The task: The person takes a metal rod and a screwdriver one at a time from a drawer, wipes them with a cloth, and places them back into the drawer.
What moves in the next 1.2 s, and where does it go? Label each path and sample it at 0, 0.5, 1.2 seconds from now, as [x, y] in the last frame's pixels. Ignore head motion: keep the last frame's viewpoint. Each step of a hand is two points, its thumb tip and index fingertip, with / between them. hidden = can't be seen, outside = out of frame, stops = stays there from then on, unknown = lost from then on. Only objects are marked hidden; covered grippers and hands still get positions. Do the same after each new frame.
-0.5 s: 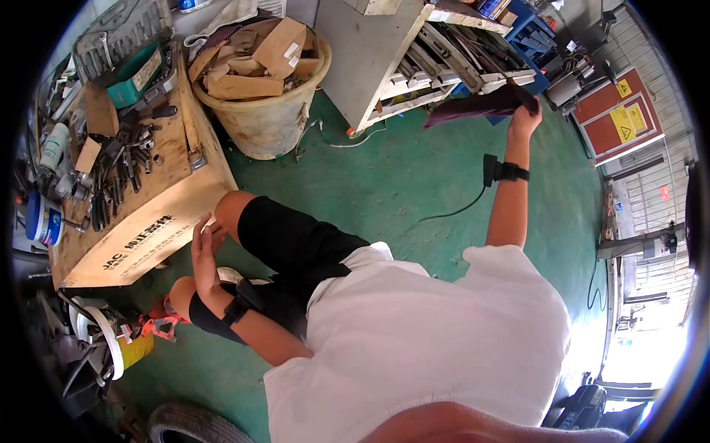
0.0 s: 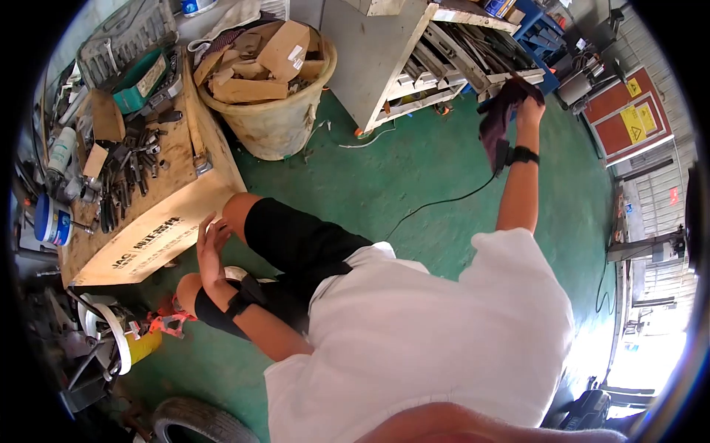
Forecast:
dark purple cloth: [501, 116] [508, 106] [338, 160]
left hand: [210, 225]/[215, 214] [205, 227]/[209, 217] [279, 221]/[249, 183]
right hand: [529, 89]/[528, 83] [519, 75]/[524, 72] [358, 146]/[349, 114]

